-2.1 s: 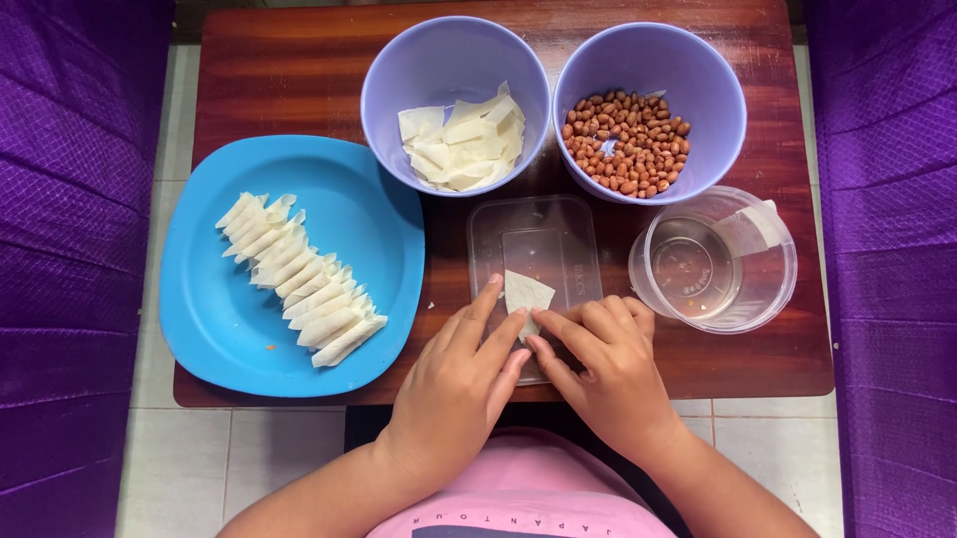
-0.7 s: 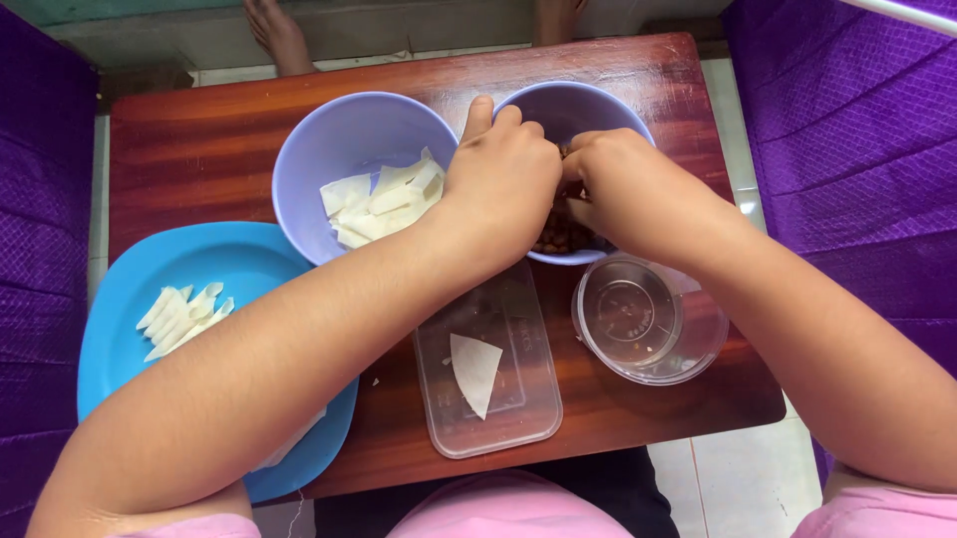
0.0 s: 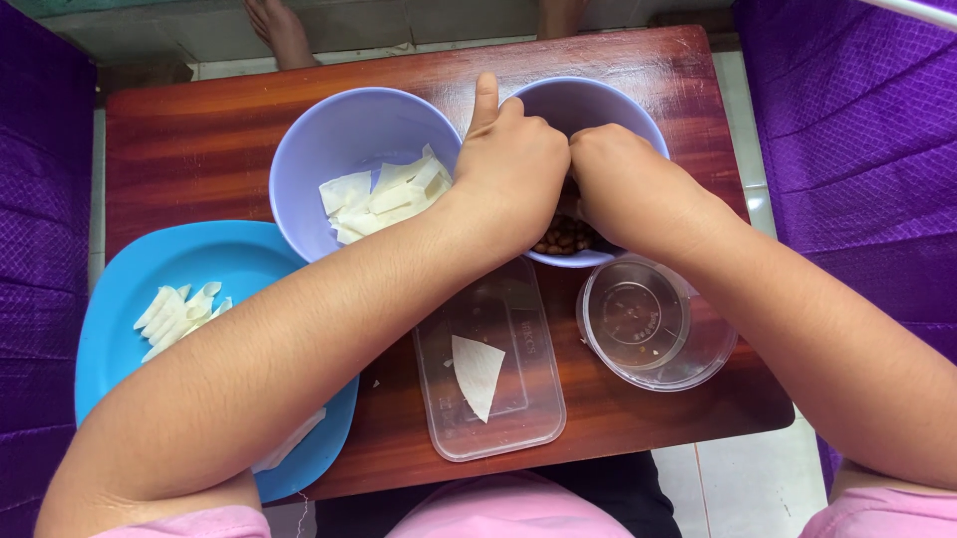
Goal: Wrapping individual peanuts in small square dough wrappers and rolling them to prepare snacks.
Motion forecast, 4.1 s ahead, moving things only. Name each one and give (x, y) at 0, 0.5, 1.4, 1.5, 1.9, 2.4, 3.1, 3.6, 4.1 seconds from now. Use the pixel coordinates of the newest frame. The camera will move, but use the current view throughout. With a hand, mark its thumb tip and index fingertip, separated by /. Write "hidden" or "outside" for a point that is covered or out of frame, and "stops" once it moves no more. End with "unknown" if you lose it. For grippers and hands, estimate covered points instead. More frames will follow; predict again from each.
left hand: (527, 170)/(538, 178) (534, 160)/(542, 166) (481, 393)/(480, 350) (488, 394)/(482, 353) (491, 402)/(483, 361) (484, 392)/(486, 362) (493, 402)/(483, 384) (484, 390)/(479, 389) (480, 390)/(477, 389)
right hand: (584, 183)/(586, 194) (574, 190)/(582, 186) (502, 399)/(499, 390) (499, 399)/(496, 383) (497, 395)/(492, 382) (502, 395)/(495, 391) (501, 395)/(499, 389) (495, 405)/(489, 388) (498, 409)/(488, 389)

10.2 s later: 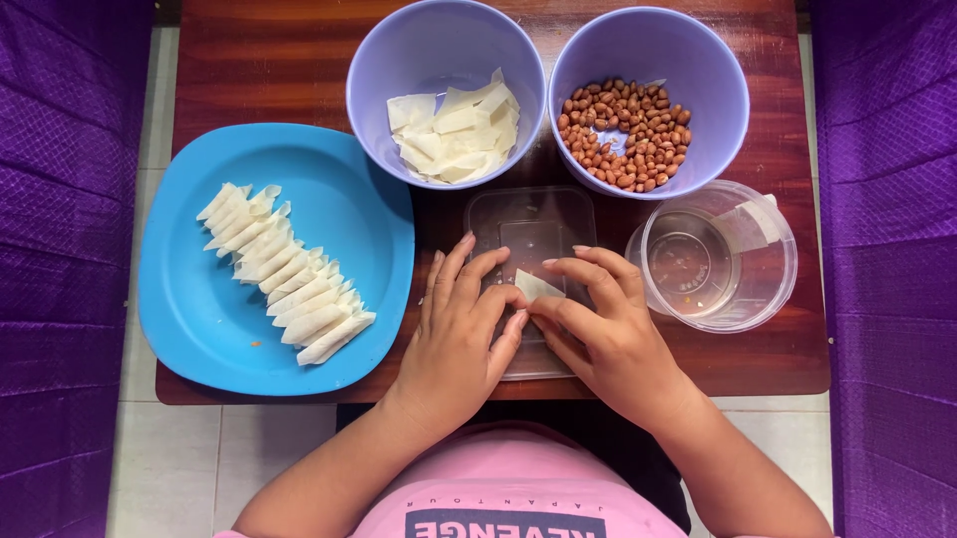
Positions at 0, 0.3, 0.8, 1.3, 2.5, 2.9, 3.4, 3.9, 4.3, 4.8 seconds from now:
left hand: (523, 315)/(517, 308) (524, 317)/(516, 303) (522, 316)/(515, 305) (525, 316)/(528, 290) (525, 315)/(527, 285) (523, 313)/(519, 302) (526, 315)/(527, 306) stops
right hand: (538, 314)/(530, 307) (539, 312)/(533, 304) (537, 311)/(534, 303) (538, 311)/(537, 302) (539, 306)/(535, 298) (536, 309)/(532, 301) (537, 306)/(536, 300) (538, 310)/(534, 297) (676, 329)/(699, 289) (647, 301)/(710, 315)

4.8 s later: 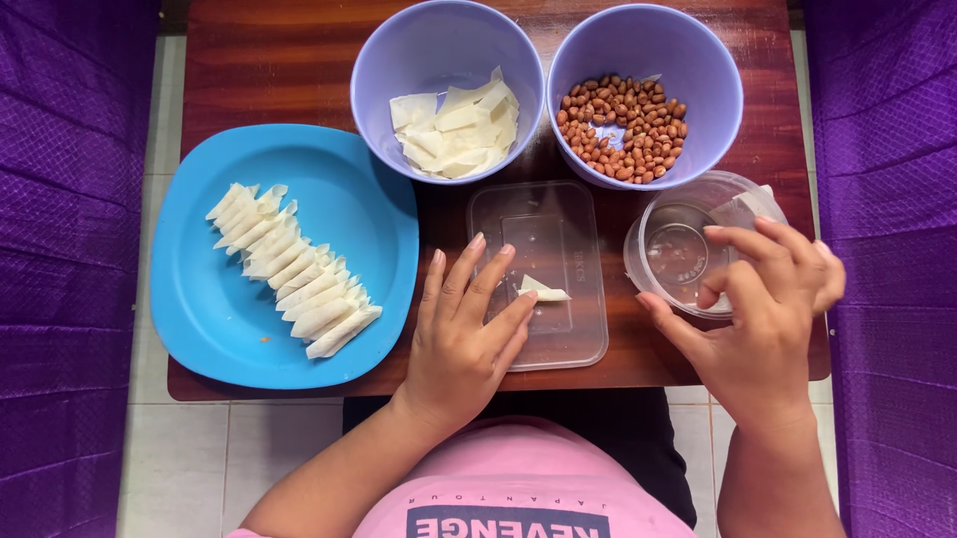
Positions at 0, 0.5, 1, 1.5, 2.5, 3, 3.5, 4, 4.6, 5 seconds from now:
triangular white dough wrapper: (543, 291) (542, 292) (531, 293) (529, 290) (533, 300) (528, 296) (528, 295) (531, 297) (526, 305) (519, 305)
right hand: (646, 291)/(707, 304) (613, 337)/(602, 311) (561, 295)/(532, 283) (569, 301)/(541, 289) (536, 307)/(539, 299) (539, 304)/(541, 293) (540, 303)/(537, 292) (540, 303)/(543, 288) (546, 313)/(537, 295) (545, 317)/(533, 296)

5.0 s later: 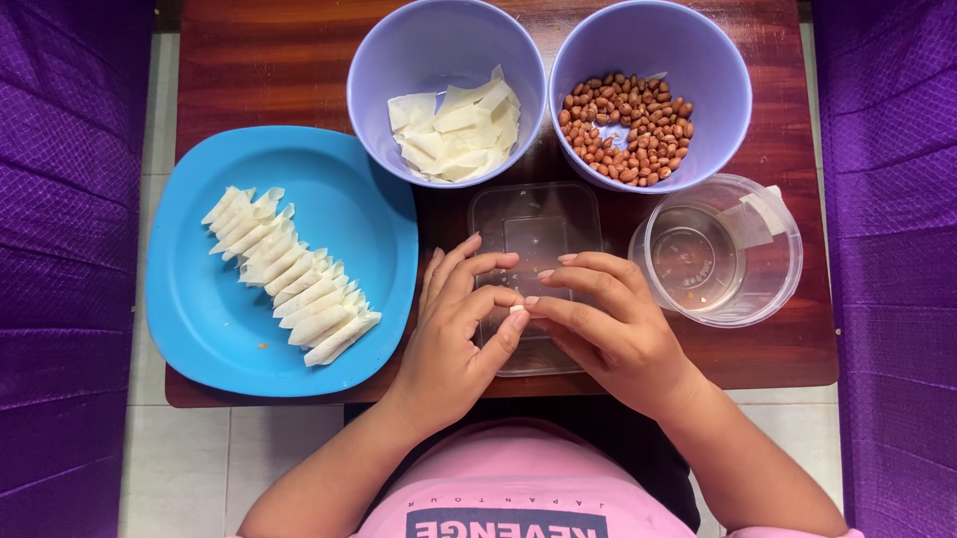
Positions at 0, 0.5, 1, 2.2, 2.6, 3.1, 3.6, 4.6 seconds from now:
triangular white dough wrapper: (519, 309) (519, 313) (521, 311) (547, 329) (561, 333) (542, 332) (545, 342) (403, 370)
left hand: (520, 314)/(526, 310) (526, 321)/(530, 312) (523, 317)/(532, 309) (542, 337)/(547, 328) (545, 336)/(545, 332) (546, 343)/(548, 326) (541, 356)/(545, 333) (405, 389)/(392, 369)
right hand: (546, 321)/(534, 301) (546, 322)/(532, 308) (542, 322)/(532, 301) (559, 346)/(554, 317) (556, 346)/(562, 314) (561, 344)/(555, 325) (560, 348)/(552, 332) (427, 376)/(406, 354)

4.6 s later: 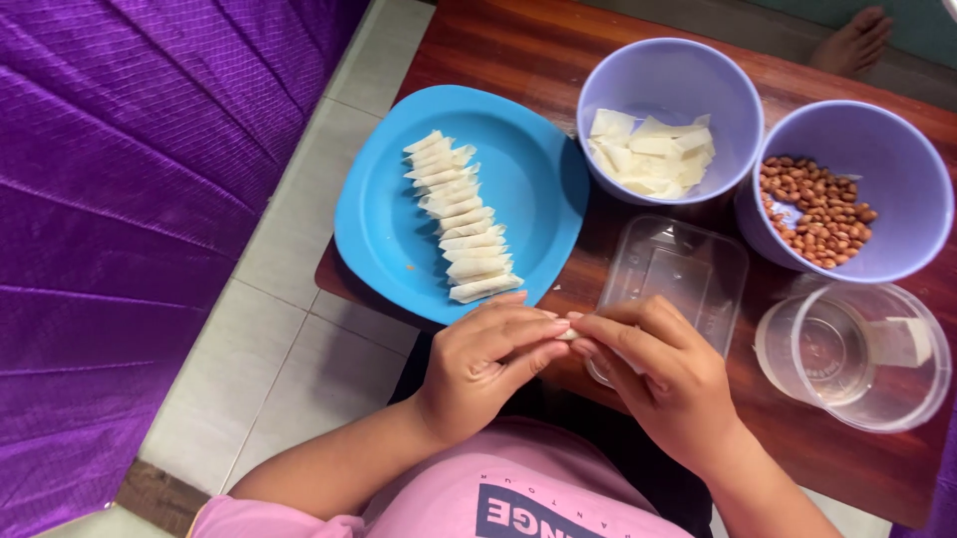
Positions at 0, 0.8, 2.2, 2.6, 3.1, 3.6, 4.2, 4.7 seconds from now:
triangular white dough wrapper: (568, 333) (436, 175) (455, 179) hidden hidden hidden hidden hidden
thin white dough wrapper piece: hidden hidden hidden hidden hidden (664, 153) (655, 153) (683, 153)
left hand: (561, 350)/(564, 327) (428, 180)/(427, 176) (437, 186)/(440, 181) (582, 178)/(581, 163) (643, 156)/(643, 133) (648, 126)/(646, 134) (655, 107)/(683, 108) (640, 132)/(647, 136)
right hand: (586, 347)/(576, 320) (435, 180)/(429, 170) (477, 188)/(470, 180) (702, 158)/(697, 133) (707, 180)/(716, 163) (705, 177)/(707, 155) (681, 173)/(681, 155) (712, 137)/(702, 140)

